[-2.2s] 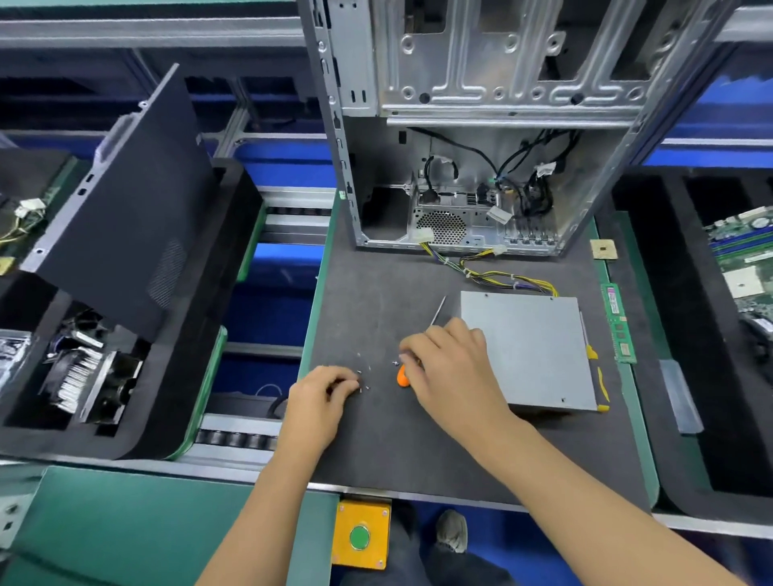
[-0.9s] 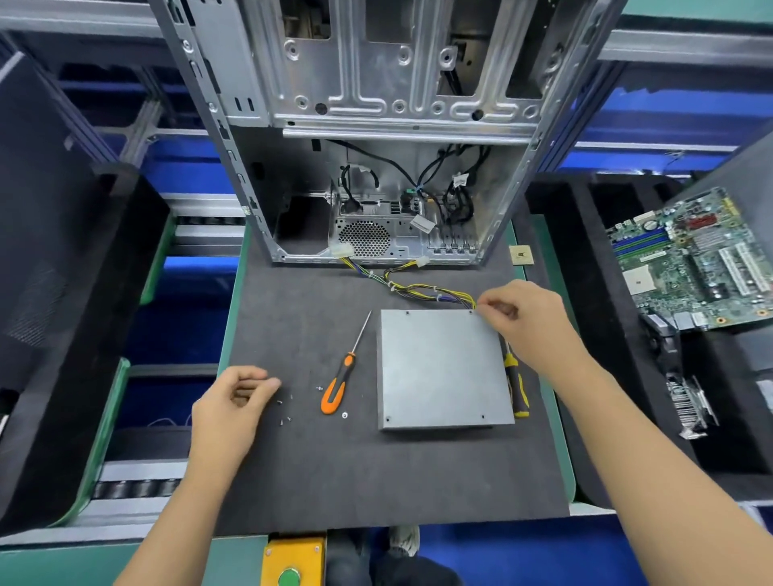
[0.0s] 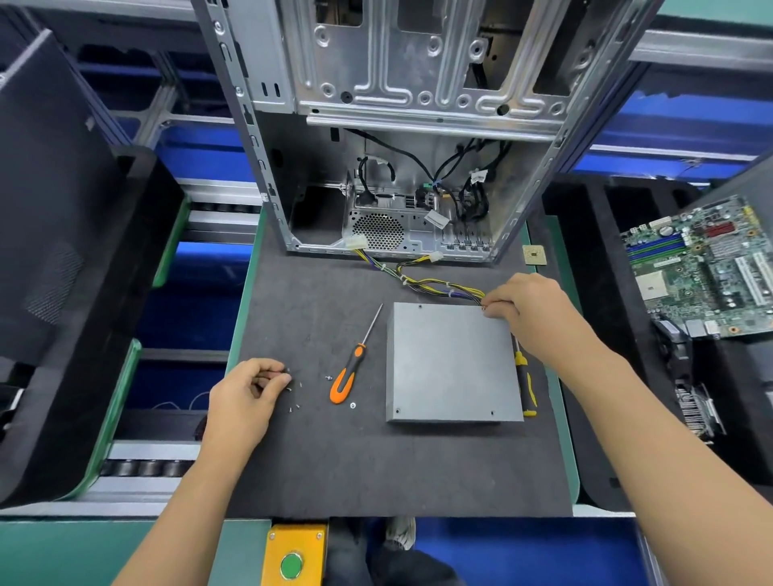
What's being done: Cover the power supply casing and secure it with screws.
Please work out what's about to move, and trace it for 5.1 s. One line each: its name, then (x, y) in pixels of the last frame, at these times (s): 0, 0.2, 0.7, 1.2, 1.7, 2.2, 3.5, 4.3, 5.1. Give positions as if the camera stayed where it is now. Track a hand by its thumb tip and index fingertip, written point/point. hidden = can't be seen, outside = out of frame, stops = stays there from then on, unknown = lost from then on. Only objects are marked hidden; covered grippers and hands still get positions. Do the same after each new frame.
left hand: (287, 377)/(284, 371) (282, 377)/(283, 370) (280, 376)/(286, 368) (275, 388)/(283, 387) (272, 360)/(276, 357) (302, 359)/(306, 358) (299, 369)/(302, 366) (300, 369)/(303, 368) (319, 372)/(323, 366)
right hand: (497, 302)/(483, 306) (501, 296)/(488, 298) (398, 317)/(393, 315) (296, 409)/(297, 389) (311, 369)/(304, 371) (432, 303)/(427, 303) (428, 305)/(421, 301) (399, 416)/(384, 395) (407, 408)/(407, 391)

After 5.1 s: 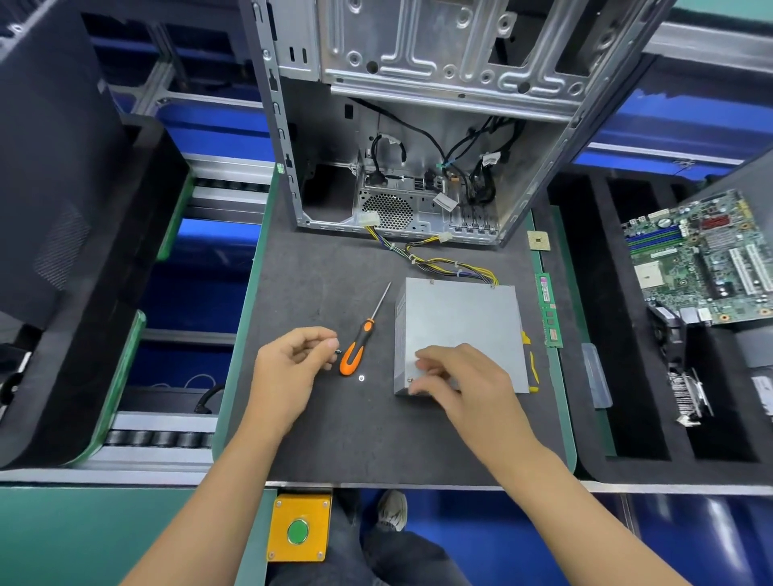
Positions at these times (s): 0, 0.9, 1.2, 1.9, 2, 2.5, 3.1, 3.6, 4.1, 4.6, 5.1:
yellow and black screwdriver: (529, 352) (529, 352) (529, 352) (529, 352) (529, 352) (597, 338) (545, 394) (525, 392) (500, 377) (454, 393) (444, 399)
left hand: (331, 343)/(336, 336) (410, 352)/(415, 344) (393, 358)/(398, 352) (387, 358)/(392, 351) (383, 358)/(391, 350) (405, 386)/(412, 375) (402, 381)/(412, 379) (402, 382)/(412, 375) (403, 383)/(412, 378) stops
right hand: (419, 378)/(420, 361) (511, 387)/(508, 384) (511, 393)/(509, 386) (539, 368)/(526, 369) (574, 356)/(564, 355) (578, 349)/(573, 346) (522, 360)/(514, 375) (503, 362)/(505, 379) (473, 358)/(470, 355) (427, 337)/(442, 339) (437, 346)/(419, 327)

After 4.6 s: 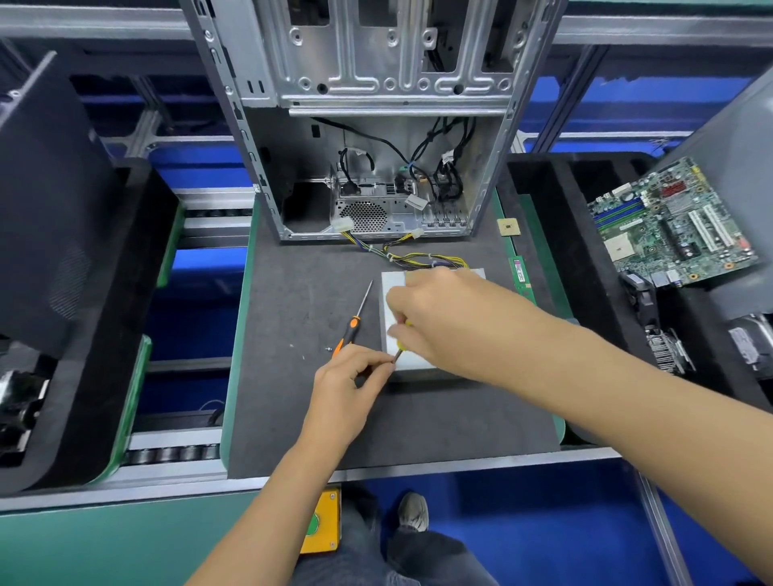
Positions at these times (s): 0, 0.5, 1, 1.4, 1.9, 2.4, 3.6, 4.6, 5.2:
yellow and black screwdriver: (401, 346) (399, 356) (397, 348) (387, 328) (402, 346) (403, 335) (459, 204) (461, 206) (459, 213)
left hand: (387, 367)/(394, 360) (390, 371)/(393, 359) (401, 369)/(395, 356) (397, 335)/(402, 331) (428, 342)/(416, 339) (425, 335)/(401, 287) (393, 251)/(400, 230) (399, 271)/(405, 270) (402, 272)/(403, 270)
right hand: (392, 314)/(405, 315) (403, 322)/(387, 309) (398, 311)/(387, 306) (401, 313)/(374, 303) (409, 295)/(404, 297) (379, 300)/(405, 286) (453, 172)/(462, 182) (459, 181)/(464, 190) (457, 189)/(460, 196)

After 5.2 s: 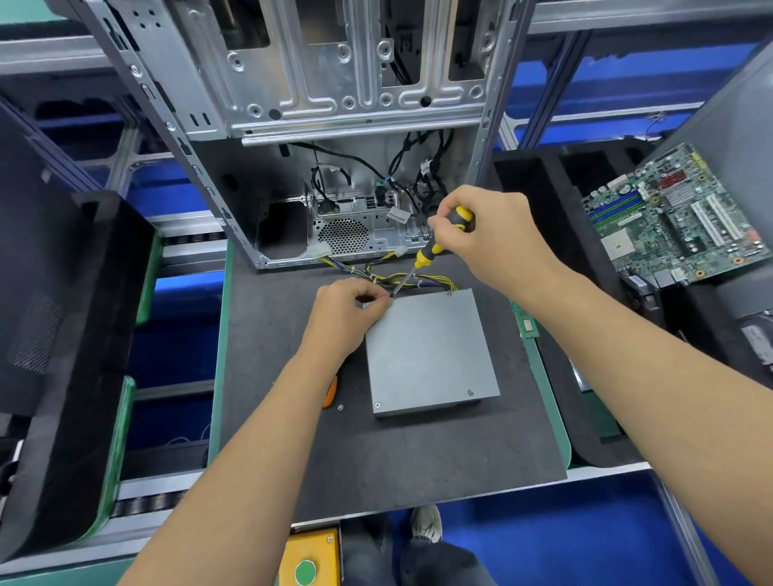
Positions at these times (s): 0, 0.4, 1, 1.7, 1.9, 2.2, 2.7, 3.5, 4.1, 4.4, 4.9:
yellow and black screwdriver: (431, 249) (429, 250) (424, 252) (394, 264) (387, 264) (388, 249) (395, 248) (390, 254) (375, 251) (372, 240) (425, 227)
left hand: (384, 299)/(385, 297) (386, 298)/(387, 296) (387, 299)/(386, 297) (403, 304)/(390, 282) (402, 263)/(389, 250) (408, 265)/(402, 244) (417, 264)/(398, 221) (415, 275)/(419, 257) (392, 268)/(397, 258) (393, 268)/(386, 242) (418, 269)/(392, 212)
right hand: (432, 214)/(437, 219) (426, 216)/(433, 224) (411, 221)/(429, 227) (355, 217)/(409, 228) (345, 222)/(390, 226) (375, 235)/(395, 227) (379, 220)/(413, 215) (388, 217)/(401, 210) (389, 259)/(369, 227) (373, 260)/(374, 228) (413, 220)/(430, 211)

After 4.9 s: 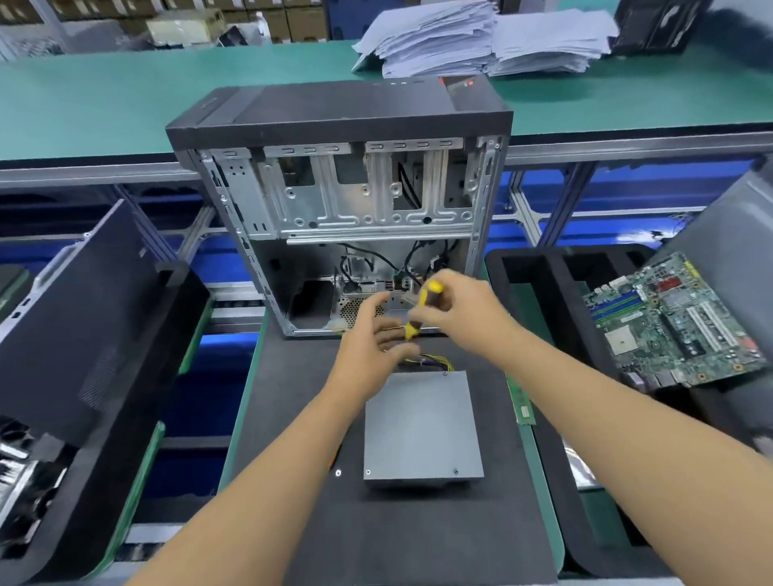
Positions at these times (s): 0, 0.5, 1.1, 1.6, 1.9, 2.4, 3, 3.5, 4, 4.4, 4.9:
yellow and black screwdriver: (419, 317) (516, 344) (505, 345) (472, 331) (470, 330) (459, 333) (462, 337) (456, 339) (460, 329) (457, 333) (455, 321)
left hand: (414, 350)/(396, 301) (437, 369)/(447, 369) (438, 372)/(442, 370) (441, 370)/(443, 367) (441, 370)/(442, 368) (432, 371)/(442, 371) (444, 372)/(445, 368) (458, 375)/(453, 355) (470, 346)/(466, 327) (471, 350)/(467, 313) (466, 335)/(446, 292)
right hand: (409, 310)/(424, 304) (530, 319)/(533, 330) (515, 322)/(521, 334) (459, 320)/(477, 319) (461, 318)/(471, 312) (434, 324)/(466, 309) (440, 332)/(471, 317) (442, 319)/(470, 312) (452, 299)/(475, 300) (460, 300)/(475, 305) (448, 318)/(460, 297)

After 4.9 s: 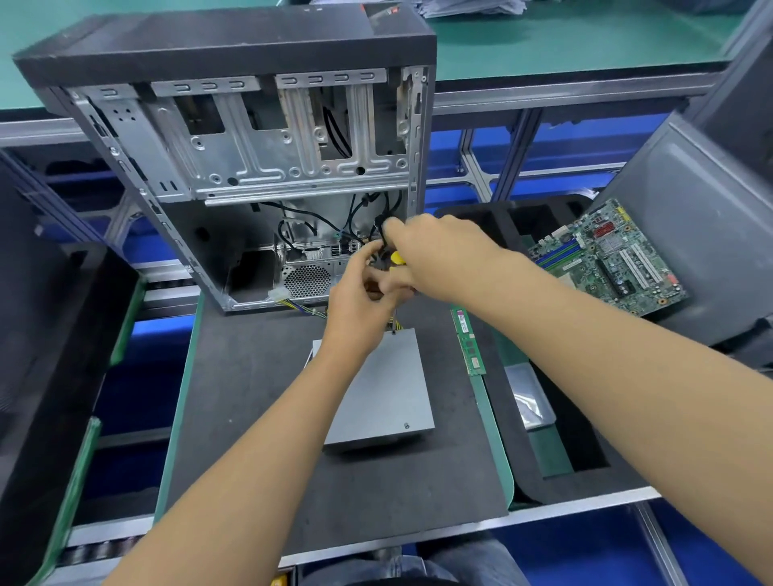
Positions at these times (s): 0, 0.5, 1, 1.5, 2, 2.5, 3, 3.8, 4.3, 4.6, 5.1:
yellow and black screwdriver: (396, 275) (387, 283) (400, 290) (475, 362) (476, 390) (476, 392) (472, 390) (450, 403) (437, 396) (426, 388) (410, 408)
left hand: (409, 290)/(386, 246) (394, 296)/(391, 259) (400, 307)/(377, 253) (402, 421)/(403, 415) (398, 421)/(402, 420) (400, 421)/(404, 418) (401, 421)/(402, 417) (398, 425)/(401, 420) (399, 425)/(402, 420) (401, 420)/(402, 417) (427, 403)/(410, 378)
right hand: (387, 272)/(398, 250) (400, 283)/(379, 264) (390, 295)/(403, 292) (488, 335)/(486, 351) (488, 366)/(489, 380) (488, 366)/(489, 382) (487, 366)/(487, 378) (444, 390)/(453, 386) (422, 392)/(437, 385) (394, 397)/(420, 359) (379, 367)/(399, 350)

